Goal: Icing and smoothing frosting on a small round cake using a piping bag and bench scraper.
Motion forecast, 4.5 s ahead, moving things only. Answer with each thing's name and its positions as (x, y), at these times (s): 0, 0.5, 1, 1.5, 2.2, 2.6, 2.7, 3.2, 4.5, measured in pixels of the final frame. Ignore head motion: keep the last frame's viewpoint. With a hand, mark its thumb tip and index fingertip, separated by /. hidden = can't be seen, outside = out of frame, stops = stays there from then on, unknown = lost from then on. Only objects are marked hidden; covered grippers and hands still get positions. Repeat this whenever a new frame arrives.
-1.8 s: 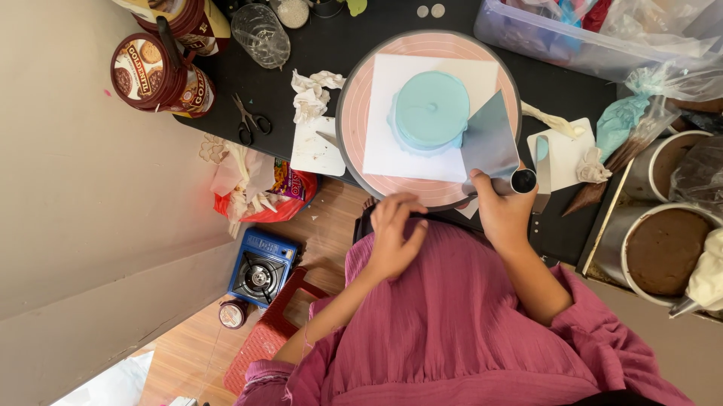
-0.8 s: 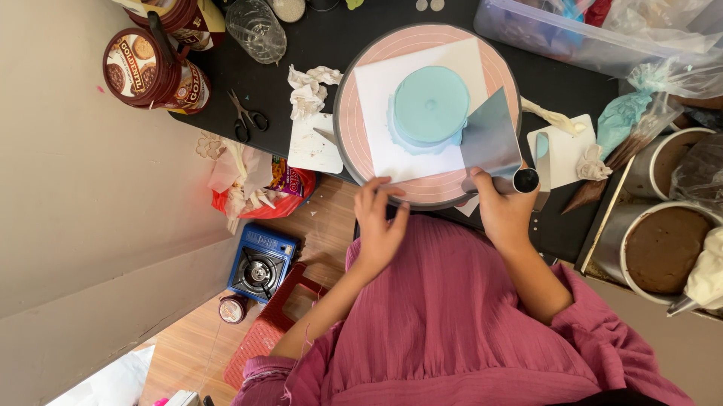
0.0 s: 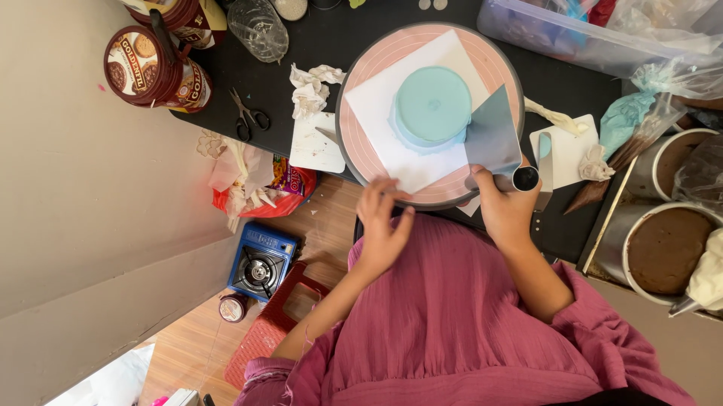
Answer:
left hand: (414, 211)/(411, 201) (412, 208)/(410, 198) (414, 206)/(411, 196) (407, 204)/(404, 193) (424, 219)/(422, 210) (423, 216)/(420, 208) (431, 224)/(429, 215) (424, 217)/(425, 210) (418, 210)/(413, 193)

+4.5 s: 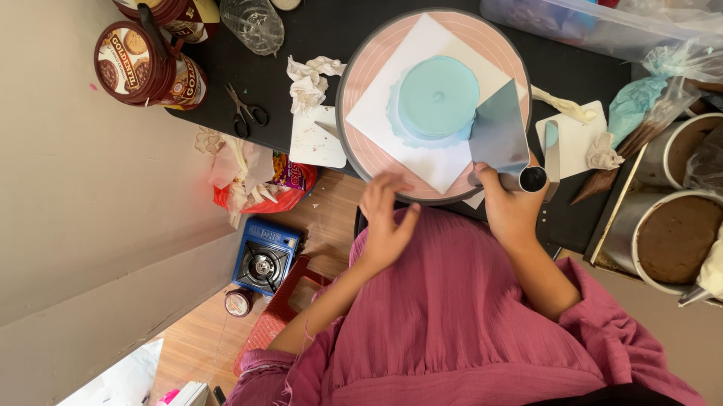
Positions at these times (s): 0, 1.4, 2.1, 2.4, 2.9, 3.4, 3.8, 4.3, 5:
left hand: (420, 205)/(414, 188) (429, 217)/(425, 202) (417, 203)/(410, 188) (421, 208)/(419, 197) (425, 211)/(424, 201) (417, 205)/(414, 195) (421, 209)/(419, 201) (426, 213)/(424, 202) (414, 202)/(411, 193)

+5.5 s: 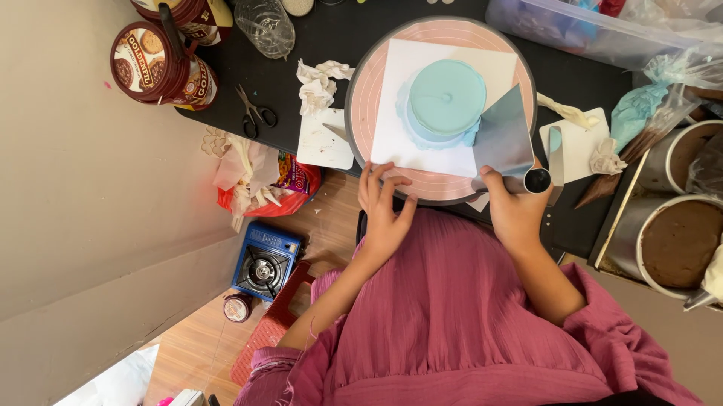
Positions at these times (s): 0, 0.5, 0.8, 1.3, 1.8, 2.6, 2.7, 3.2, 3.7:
steel bench scraper: (505, 139) (506, 137) (509, 146) (643, 162) (670, 161) (565, 164) (466, 150) (319, 165) (405, 181)
offset spatula with black handle: (557, 182) (557, 182) (557, 182) (557, 182) (557, 182) (557, 182) (557, 182) (558, 191) (573, 207)
left hand: (417, 198)/(412, 186) (426, 217)/(426, 211) (428, 214)/(428, 210) (454, 242)/(462, 230) (437, 229)/(443, 223) (505, 167)/(500, 146) (428, 147)/(438, 130) (303, 169)/(324, 145) (385, 168)/(383, 154)
right hand: (486, 175)/(496, 155) (485, 176)/(500, 153) (488, 184)/(510, 160) (690, 185)/(677, 158) (718, 187)/(683, 168) (537, 233)/(553, 209) (536, 223)/(567, 205) (528, 220)/(546, 223) (547, 205)/(564, 186)

